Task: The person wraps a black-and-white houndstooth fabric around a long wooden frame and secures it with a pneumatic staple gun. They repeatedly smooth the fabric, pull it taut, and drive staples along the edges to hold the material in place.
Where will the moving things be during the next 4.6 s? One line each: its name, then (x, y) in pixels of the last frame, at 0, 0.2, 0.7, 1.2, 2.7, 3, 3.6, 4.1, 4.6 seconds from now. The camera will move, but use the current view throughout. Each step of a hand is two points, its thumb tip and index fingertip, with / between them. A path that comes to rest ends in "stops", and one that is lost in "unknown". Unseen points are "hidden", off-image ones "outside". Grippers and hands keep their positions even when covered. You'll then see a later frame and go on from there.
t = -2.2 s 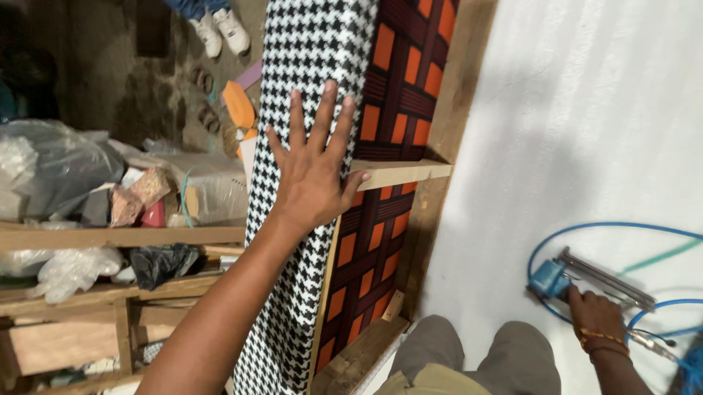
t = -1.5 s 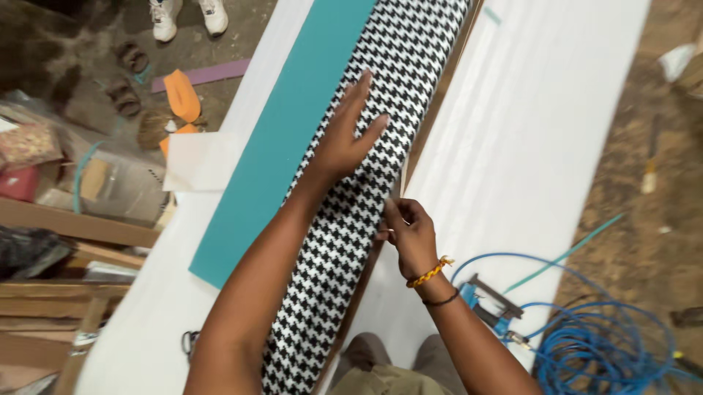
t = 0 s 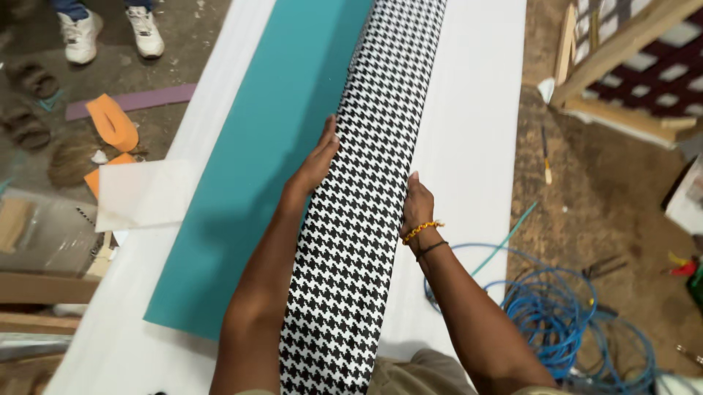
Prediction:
blue pneumatic staple gun: (477, 289) (477, 289) (477, 289) (477, 289) (425, 262) (408, 220) (382, 235) (422, 302) (435, 316)
wooden frame covered in houndstooth fabric: (371, 165) (371, 177) (372, 171) (356, 163) (350, 173) (353, 169) (351, 172) (353, 196) (334, 244)
left hand: (337, 132)/(334, 111) (355, 146)/(344, 118) (377, 143)/(374, 116) (372, 163)/(368, 132) (364, 212)/(370, 165) (367, 214)/(374, 163) (365, 221)/(378, 160) (372, 216)/(385, 159) (383, 211)/(385, 165)
right hand: (418, 172)/(399, 182) (415, 176)/(394, 180) (412, 177)/(392, 175) (394, 180)/(371, 184) (426, 284)/(425, 272) (397, 246)/(396, 227) (384, 259)/(381, 248) (443, 314)/(433, 302) (431, 316)/(427, 311)

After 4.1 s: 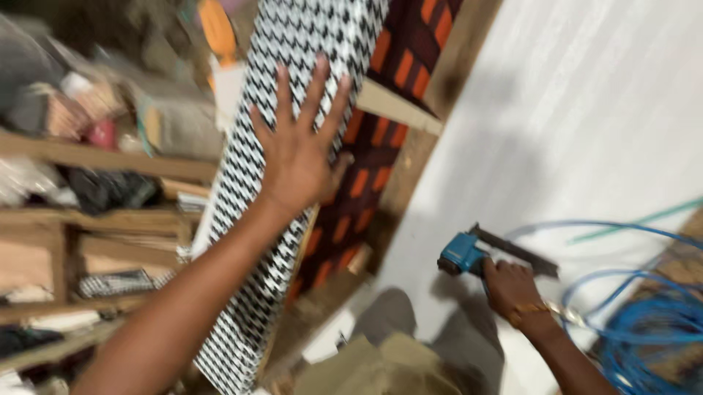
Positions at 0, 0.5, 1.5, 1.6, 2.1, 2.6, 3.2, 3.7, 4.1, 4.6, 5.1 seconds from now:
blue pneumatic staple gun: (483, 255) (511, 271) (530, 271) stops
wooden frame covered in houndstooth fabric: (299, 137) (273, 197) (320, 136) (319, 125) (337, 97) (351, 81) (359, 79) (365, 123) (368, 131) (344, 133) (343, 126)
left hand: (348, 160)/(347, 78) (366, 153)/(354, 86) (242, 266)/(273, 227) (249, 262)/(276, 222) (276, 200)/(289, 155) (292, 142)/(308, 98) (285, 134)/(306, 95) (320, 115)/(317, 69) (279, 124)/(272, 71) (316, 107)/(310, 54) (353, 130)/(359, 82)
right hand: (494, 282)/(487, 262) (496, 272)/(495, 265) (405, 154)/(430, 131) (405, 154)/(430, 132) (418, 148)/(427, 147) (429, 119)/(418, 127) (442, 106)/(426, 128) (437, 123)/(418, 137) (429, 123)/(413, 135) (416, 128)/(399, 130) (402, 119)/(389, 127)

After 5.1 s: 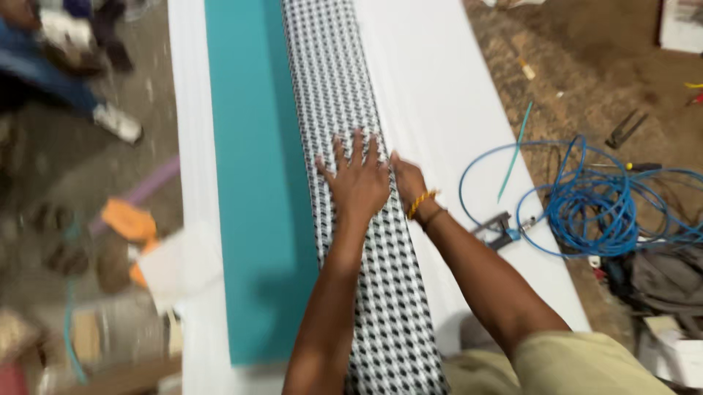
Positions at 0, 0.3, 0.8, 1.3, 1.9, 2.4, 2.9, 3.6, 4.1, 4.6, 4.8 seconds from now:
blue pneumatic staple gun: (497, 233) (497, 233) (497, 233) (497, 233) (497, 233) (490, 245) (462, 253) (396, 205) (397, 225) (463, 257) (482, 274)
wooden frame covered in houndstooth fabric: (354, 170) (348, 164) (344, 174) (339, 176) (337, 166) (337, 172) (333, 159) (329, 151) (329, 156) (330, 158) (336, 173)
left hand: (373, 155)/(362, 130) (376, 201)/(359, 173) (333, 213)/(295, 197) (318, 147)/(290, 130) (370, 187)/(365, 158) (361, 200)/(354, 163) (363, 203)/(344, 160) (364, 212)/(347, 157) (363, 214)/(347, 157) (365, 212)/(346, 155) (369, 206)/(348, 149)
right hand: (388, 146)/(377, 162) (389, 145)/(376, 158) (385, 151)/(378, 170) (377, 162)/(364, 169) (374, 194)/(369, 209) (495, 254)/(498, 256) (477, 263)/(469, 259) (396, 234)/(387, 209) (399, 252)/(395, 244) (473, 274)/(466, 267) (488, 289)/(481, 284)

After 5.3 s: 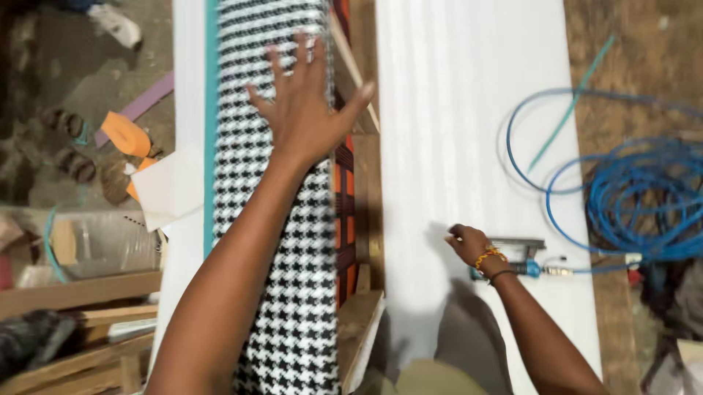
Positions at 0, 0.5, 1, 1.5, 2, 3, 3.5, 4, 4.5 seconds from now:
wooden frame covered in houndstooth fabric: (280, 154) (285, 214) (298, 156) (296, 162) (263, 207) (292, 145) (309, 137) (294, 155) (285, 143)
left hand: (363, 94)/(314, 37) (229, 334)/(227, 275) (284, 302)/(299, 279) (272, 309)/(299, 272) (195, 287)/(234, 213) (187, 189)/(227, 141) (121, 117)/(119, 83) (226, 108)/(211, 65) (252, 81)/(222, 46)
right hand: (444, 237)/(448, 230) (406, 303)/(384, 282) (390, 321)/(395, 272) (395, 319)/(395, 275) (413, 199)/(393, 200) (354, 80)/(348, 108) (362, 99)/(342, 116) (350, 105)/(323, 120) (343, 109)/(322, 124)

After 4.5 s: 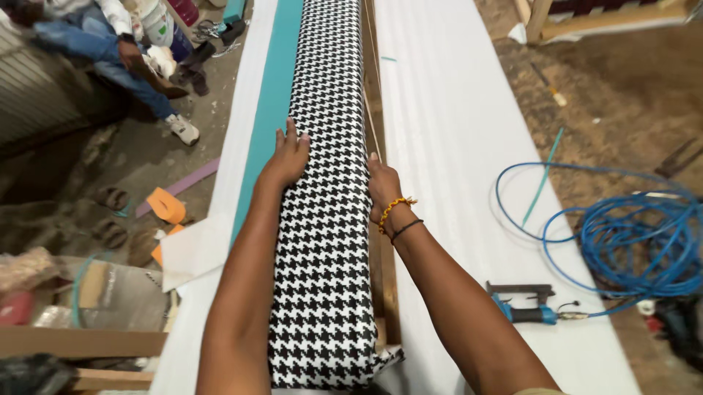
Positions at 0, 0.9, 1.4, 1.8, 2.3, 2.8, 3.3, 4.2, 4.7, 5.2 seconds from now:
blue pneumatic staple gun: (521, 305) (521, 305) (521, 305) (521, 305) (515, 306) (505, 312) (505, 312) (511, 307) (428, 202) (390, 175)
wooden frame covered in houndstooth fabric: (327, 176) (313, 153) (315, 156) (316, 178) (328, 172) (332, 166) (332, 165) (325, 176) (317, 167) (315, 171)
left hand: (314, 127)/(293, 111) (296, 123)/(286, 101) (346, 169)/(344, 145) (352, 176)/(356, 150) (366, 166)/(368, 141) (373, 184)/(372, 144) (377, 194)/(377, 144) (357, 175)/(360, 142) (345, 181)/(341, 135) (347, 189)/(341, 134)
right hand: (373, 150)/(355, 163) (350, 160)/(340, 183) (343, 165)/(327, 178) (446, 243)/(452, 254) (476, 323)/(485, 315) (463, 329)/(471, 318) (491, 321)/(495, 307) (509, 318)/(510, 311) (427, 230)/(421, 211) (379, 202)/(372, 194)

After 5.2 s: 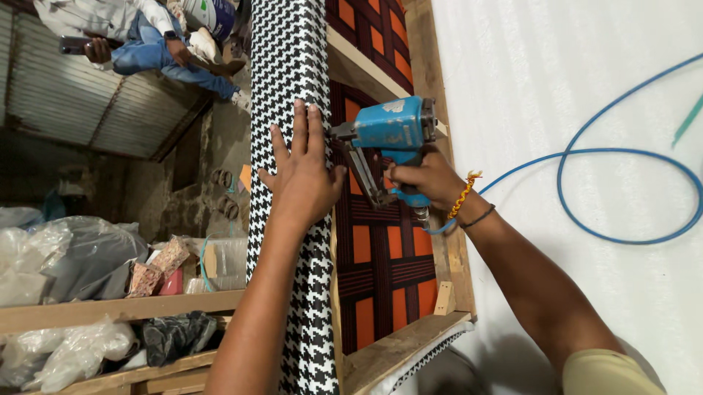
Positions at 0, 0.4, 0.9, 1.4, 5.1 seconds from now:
blue pneumatic staple gun: (390, 140) (395, 160) (590, 272) (587, 309) (587, 309)
wooden frame covered in houndstooth fabric: (292, 165) (293, 165) (296, 174) (304, 157) (278, 241)
left hand: (340, 172)/(311, 106) (348, 181)/(313, 104) (363, 170)/(318, 98) (365, 184)/(353, 134) (400, 371)/(402, 369)
right hand: (392, 173)/(384, 162) (396, 189)/(395, 180) (606, 303)/(594, 270) (544, 260)/(554, 252) (363, 352)/(349, 325)

